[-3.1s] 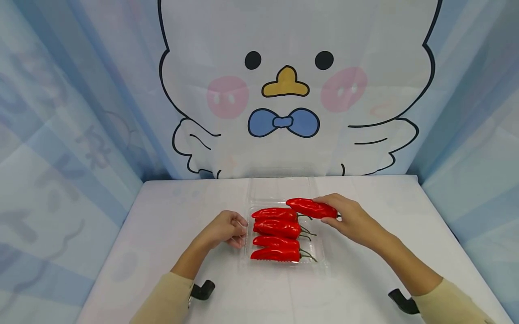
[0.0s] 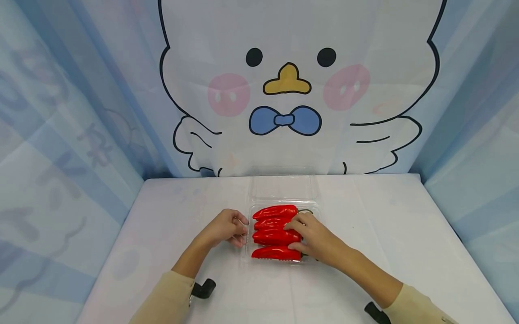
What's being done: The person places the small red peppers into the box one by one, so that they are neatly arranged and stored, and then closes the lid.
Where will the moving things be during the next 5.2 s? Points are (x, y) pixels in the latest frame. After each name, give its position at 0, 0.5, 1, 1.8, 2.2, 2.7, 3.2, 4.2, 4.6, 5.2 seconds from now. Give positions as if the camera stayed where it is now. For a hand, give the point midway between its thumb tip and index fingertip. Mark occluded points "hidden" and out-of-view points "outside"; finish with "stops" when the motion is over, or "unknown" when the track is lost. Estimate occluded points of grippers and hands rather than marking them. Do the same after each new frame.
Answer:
right hand: (287, 238) (288, 238) (291, 235) (304, 209) (310, 194) (316, 178) (318, 169) (314, 177) (314, 172) (318, 163)

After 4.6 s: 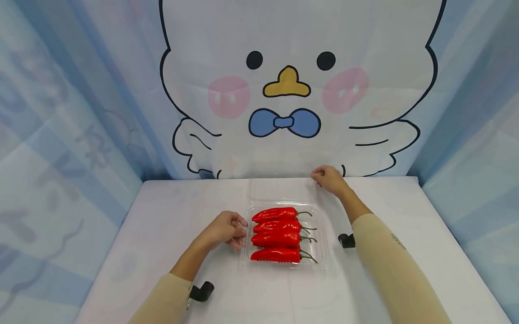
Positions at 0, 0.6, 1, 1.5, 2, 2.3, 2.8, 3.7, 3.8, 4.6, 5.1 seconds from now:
clear plastic clamshell box: (283, 227) (284, 221) (284, 218) (284, 216) (284, 212) stops
left hand: (249, 228) (249, 227) (250, 225) (250, 223) (250, 219) (250, 217) (248, 214) (247, 207) (247, 207) (246, 216) (246, 224)
right hand: (313, 174) (317, 165) (320, 163) (323, 163) (326, 168) (328, 175) (328, 189) (326, 208) (326, 209) (326, 214) (326, 218)

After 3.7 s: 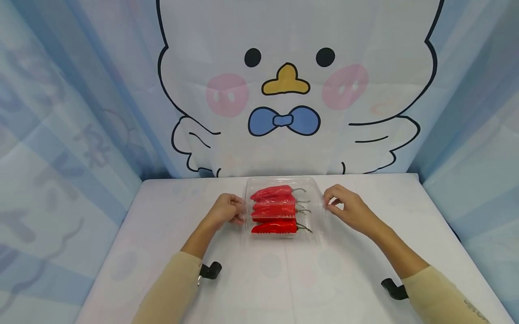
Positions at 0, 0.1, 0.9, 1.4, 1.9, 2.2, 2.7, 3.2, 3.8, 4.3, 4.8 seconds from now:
left hand: (247, 206) (247, 205) (245, 214) (246, 222) (248, 228) stops
right hand: (326, 206) (326, 207) (326, 211) (326, 216) (324, 217) (323, 217) (323, 216) (322, 224) (322, 233) stops

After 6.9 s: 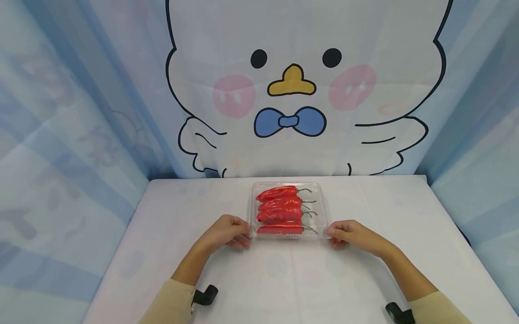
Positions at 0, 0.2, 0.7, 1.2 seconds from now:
left hand: (253, 230) (252, 227) (245, 216) (239, 199)
right hand: (328, 235) (328, 230) (335, 220) (348, 194)

